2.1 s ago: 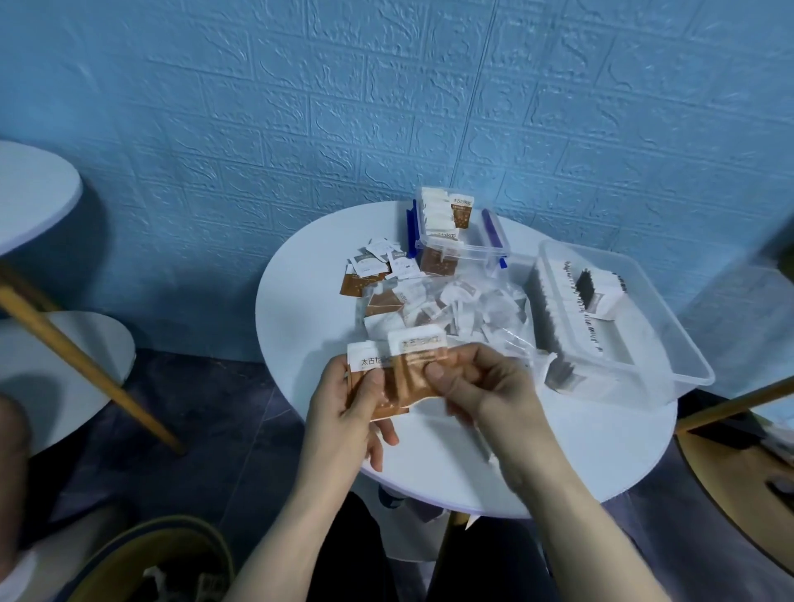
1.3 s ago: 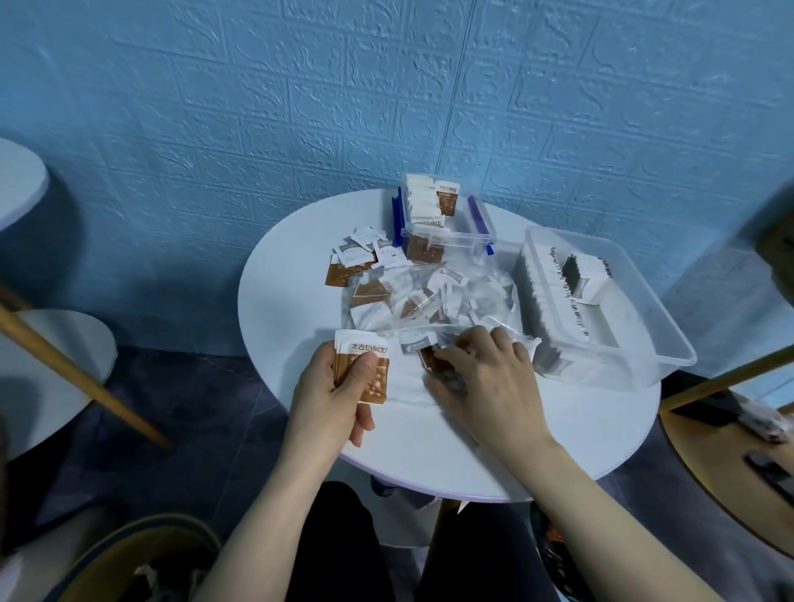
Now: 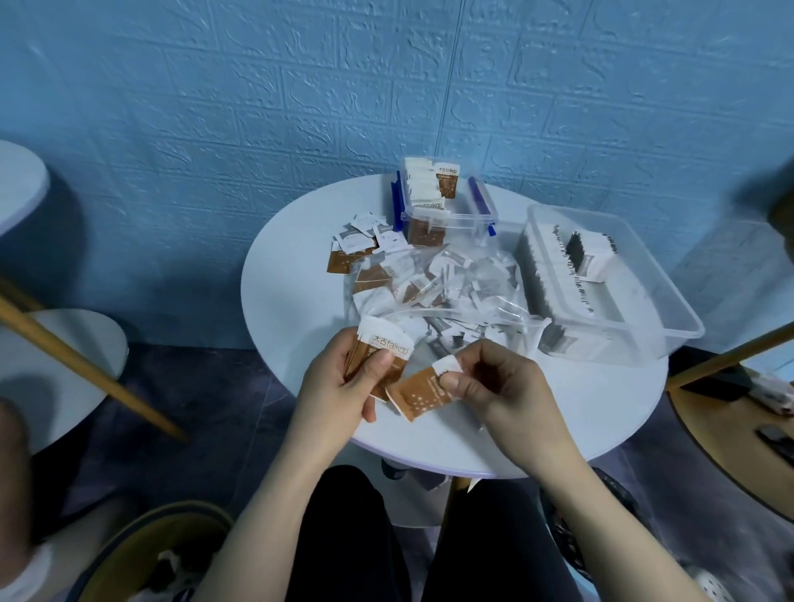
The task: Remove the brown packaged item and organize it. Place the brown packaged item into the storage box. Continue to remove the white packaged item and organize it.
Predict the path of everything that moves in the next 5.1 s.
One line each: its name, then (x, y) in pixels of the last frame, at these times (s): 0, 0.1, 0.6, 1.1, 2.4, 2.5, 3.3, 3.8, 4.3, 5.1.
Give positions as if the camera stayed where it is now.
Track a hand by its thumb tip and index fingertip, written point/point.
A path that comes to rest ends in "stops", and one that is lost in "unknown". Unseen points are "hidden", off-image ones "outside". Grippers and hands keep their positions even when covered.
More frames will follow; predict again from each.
stack of brown sugar packets: (380, 351) (398, 352) (422, 395) (412, 402) (491, 174) (484, 168) (449, 182) stops
left hand: (389, 346)/(389, 339) (398, 353)/(406, 351) (437, 420)/(441, 368) (411, 430)/(412, 369) (436, 227)/(418, 184) (439, 221)/(421, 180) (432, 222)/(422, 181) (431, 223)/(422, 183) (431, 220)/(426, 188) (469, 376)/(457, 344)
right hand: (439, 376)/(454, 382) (433, 382)/(455, 391) (429, 416)/(446, 362) (426, 417)/(424, 371) (499, 192)/(504, 177) (491, 179)/(498, 167) (454, 177)/(447, 145) (462, 176)/(444, 142) (455, 163)/(454, 133) (475, 415)/(500, 371)

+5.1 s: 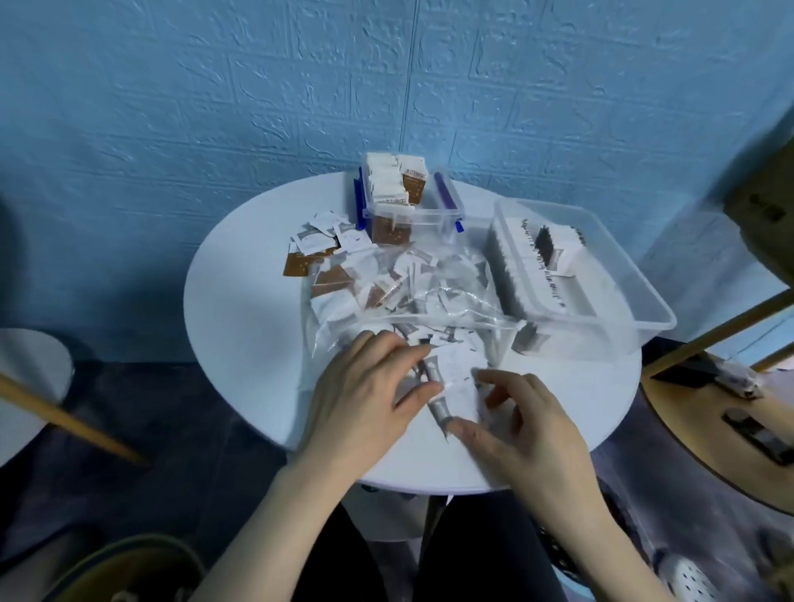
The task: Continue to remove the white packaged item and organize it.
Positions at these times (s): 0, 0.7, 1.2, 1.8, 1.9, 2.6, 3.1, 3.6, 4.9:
stack of white packets: (454, 395) (462, 386) (447, 379) (440, 393) (433, 387) (383, 358) (378, 352) (386, 362) (393, 356)
left hand: (438, 382)/(423, 348) (424, 356)/(418, 356) (426, 368)/(412, 369) (431, 377)/(434, 362) (417, 369)/(418, 364) (381, 349)/(367, 346) (374, 344)/(362, 352) (397, 357)/(391, 345) (387, 369)/(388, 331)
right hand: (445, 426)/(470, 375) (471, 390)/(473, 380) (457, 382)/(463, 376) (455, 400)/(472, 403) (453, 399)/(464, 403) (434, 385)/(426, 322) (461, 345)/(458, 343) (414, 356)/(428, 359) (442, 374)/(466, 369)

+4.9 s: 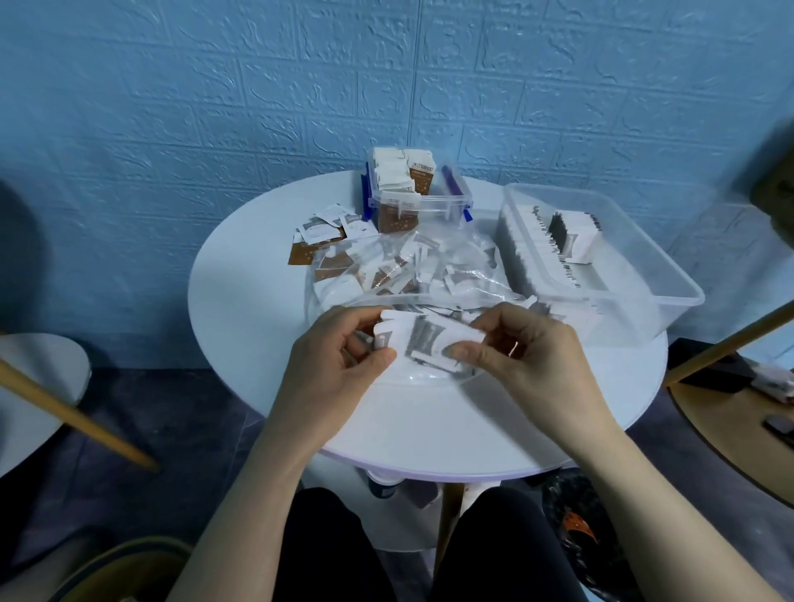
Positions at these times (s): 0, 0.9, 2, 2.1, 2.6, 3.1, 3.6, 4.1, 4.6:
stack of white packets: (397, 335) (396, 336) (398, 336) (397, 334) (394, 334) (391, 335) (383, 328) stops
left hand: (391, 349)/(392, 309) (390, 337)/(390, 306) (393, 348)/(392, 302) (392, 348)/(391, 304) (395, 346)/(390, 319) (394, 345)/(389, 313) (382, 333)/(372, 307) (372, 328)/(360, 300) (376, 331)/(367, 303)
right hand: (448, 350)/(474, 345) (439, 363)/(452, 340) (454, 356)/(482, 335) (444, 361)/(478, 329) (428, 382)/(463, 319) (465, 356)/(490, 368) (445, 336)/(452, 322) (434, 375)/(424, 341) (458, 350)/(455, 343)

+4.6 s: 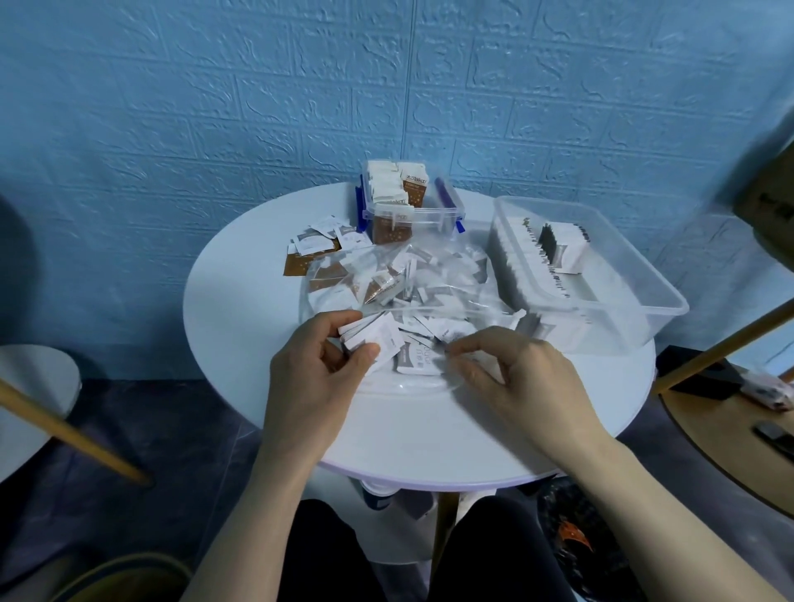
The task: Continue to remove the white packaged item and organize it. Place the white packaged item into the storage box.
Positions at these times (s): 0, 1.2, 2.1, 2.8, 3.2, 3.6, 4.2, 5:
stack of white packets: (373, 339) (397, 349) (466, 407) (479, 401) (588, 312) (599, 234) (573, 256) (572, 259)
left hand: (370, 342)/(361, 314) (399, 371)/(391, 327) (454, 437)/(449, 369) (463, 435)/(471, 379) (572, 352)/(576, 285) (592, 318)/(572, 290) (580, 319)/(574, 300) (578, 318)/(575, 304)
right hand: (451, 360)/(447, 352) (413, 363)/(431, 333) (466, 431)/(470, 402) (467, 425)/(470, 386) (574, 341)/(573, 313) (591, 247)/(602, 231) (569, 257)/(574, 243) (570, 263)/(567, 206)

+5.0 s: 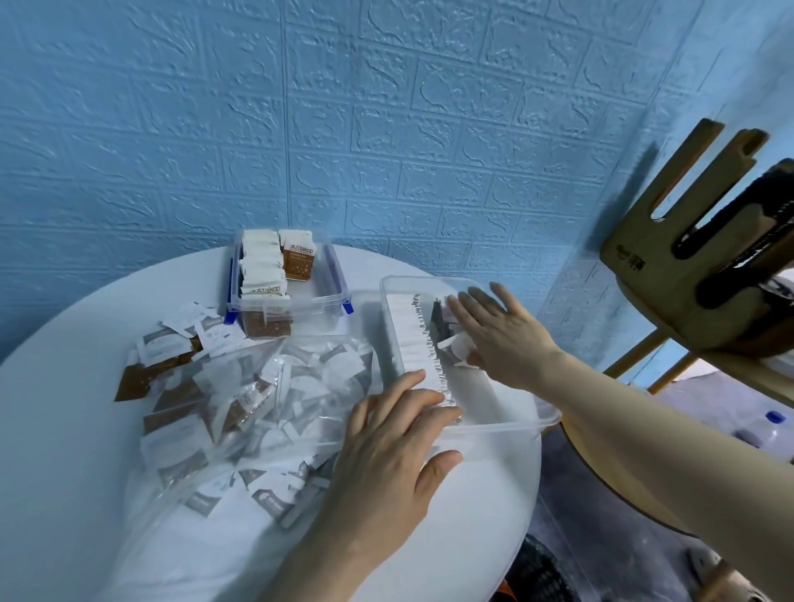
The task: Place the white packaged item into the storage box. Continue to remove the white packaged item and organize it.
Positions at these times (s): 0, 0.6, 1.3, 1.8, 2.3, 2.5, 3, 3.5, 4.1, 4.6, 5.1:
stack of white packets: hidden hidden hidden hidden hidden hidden hidden (313, 508) (279, 549) (189, 498) (234, 510)
left hand: (458, 447)/(457, 420) (457, 446)/(459, 421) (457, 448)/(459, 421) (454, 445)/(460, 414) (329, 466)/(340, 440) (241, 509)/(250, 494) (272, 528)/(260, 479) (285, 530)/(272, 481) (285, 550)/(269, 516) (171, 488)/(148, 500) (222, 505)/(206, 511)
right hand: (459, 346)/(452, 288) (459, 346)/(437, 291) (469, 343)/(428, 315) (461, 349)/(431, 317) (453, 347)/(439, 310) (382, 496)/(374, 494) (323, 525)/(331, 474) (311, 540)/(326, 467) (283, 587)/(278, 523) (318, 468)/(326, 458) (307, 469)/(330, 440)

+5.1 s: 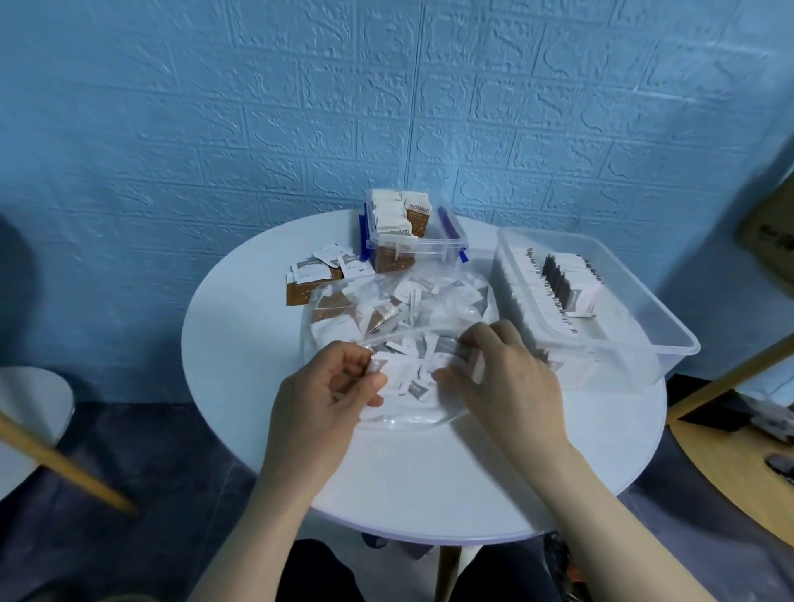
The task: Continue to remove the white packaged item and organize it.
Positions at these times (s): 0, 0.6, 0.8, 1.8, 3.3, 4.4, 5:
stack of white packets: (392, 374) (411, 384) (413, 385) (412, 393) stops
left hand: (382, 371)/(374, 368) (397, 386)/(388, 358) (395, 384)/(403, 353) (396, 393)/(390, 385) (396, 403)/(396, 392) (404, 399)/(395, 373) (404, 399)/(397, 367)
right hand: (442, 364)/(461, 345) (463, 361)/(452, 363) (464, 351)/(457, 340) (449, 373)/(477, 366) (452, 371)/(448, 367) (445, 352)/(464, 374) (451, 353)/(433, 355)

